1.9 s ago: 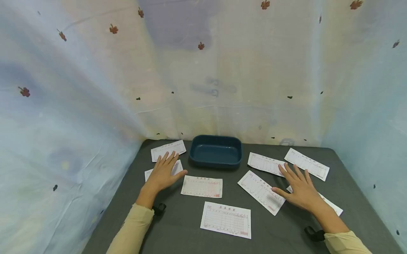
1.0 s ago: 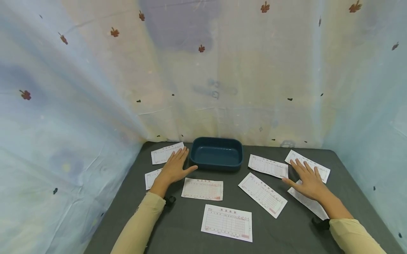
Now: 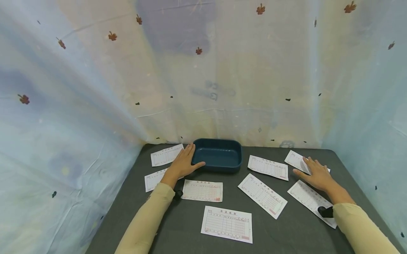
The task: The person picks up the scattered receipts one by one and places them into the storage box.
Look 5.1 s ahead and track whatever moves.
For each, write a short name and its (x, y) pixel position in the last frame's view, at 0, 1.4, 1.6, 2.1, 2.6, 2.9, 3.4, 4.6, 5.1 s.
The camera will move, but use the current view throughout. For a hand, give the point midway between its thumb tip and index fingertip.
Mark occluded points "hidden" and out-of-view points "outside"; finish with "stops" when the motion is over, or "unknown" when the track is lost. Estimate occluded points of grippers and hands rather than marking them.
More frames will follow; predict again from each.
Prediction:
white paper receipt: (305, 164) (305, 164) (305, 164) (306, 164) (306, 164) (305, 164) (306, 161) (290, 147) (275, 148)
right hand: (298, 165) (318, 168) (318, 169) (318, 171) (317, 172) (317, 171) (324, 166) (307, 156) (292, 155)

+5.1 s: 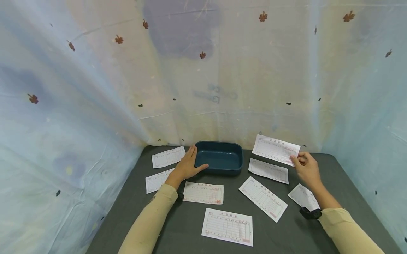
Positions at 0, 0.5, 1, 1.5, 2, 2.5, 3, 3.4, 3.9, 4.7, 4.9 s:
white paper receipt: (276, 150) (262, 152) (247, 152) (235, 153) (225, 153) (221, 154) (222, 156) (221, 157) (221, 158) (216, 161) (216, 161)
right hand: (292, 158) (277, 157) (261, 158) (248, 157) (238, 157) (234, 156) (232, 157) (233, 158) (234, 156) (240, 156) (245, 156)

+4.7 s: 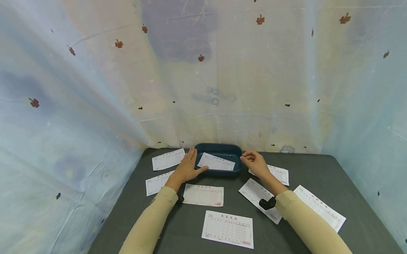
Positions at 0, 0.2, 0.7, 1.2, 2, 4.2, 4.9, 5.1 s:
white paper receipt: (275, 174) (275, 174) (275, 174) (275, 174) (275, 174) hidden (267, 167) (267, 162)
right hand: (240, 157) (245, 157) (255, 161) (266, 165) (278, 170) unknown

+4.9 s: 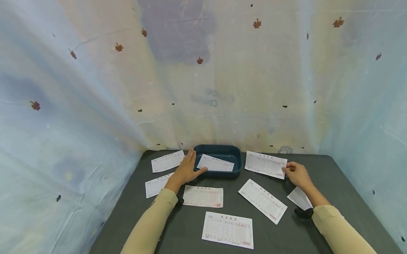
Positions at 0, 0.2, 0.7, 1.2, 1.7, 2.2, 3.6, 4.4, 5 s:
white paper receipt: (266, 165) (266, 159) (263, 153) (261, 150) (248, 154) (242, 156) (222, 160) (221, 160) (218, 164)
right hand: (283, 169) (282, 165) (279, 158) (277, 155) (264, 158) (256, 158) (234, 159) stops

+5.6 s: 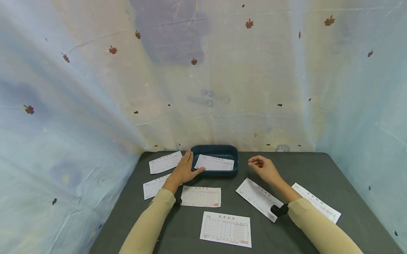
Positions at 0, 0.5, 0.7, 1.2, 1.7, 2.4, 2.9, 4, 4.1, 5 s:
white paper receipt: (317, 203) (317, 203) (317, 203) (317, 203) (317, 203) (317, 203) (309, 206) (308, 205) (306, 203) (289, 187)
right hand: (247, 164) (264, 170) (270, 173) (283, 180) (300, 187) (318, 200) (325, 209) (329, 213) unknown

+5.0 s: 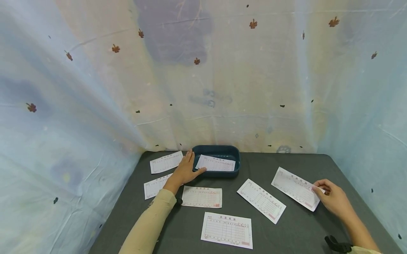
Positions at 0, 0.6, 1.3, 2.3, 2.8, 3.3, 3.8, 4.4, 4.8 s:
white paper receipt: (297, 188) (283, 179) (265, 168) (250, 160) (238, 159) (229, 158) (221, 160) stops
right hand: (312, 188) (297, 179) (278, 166) (262, 155) (249, 154) (240, 153) (231, 154) (228, 154) (227, 156)

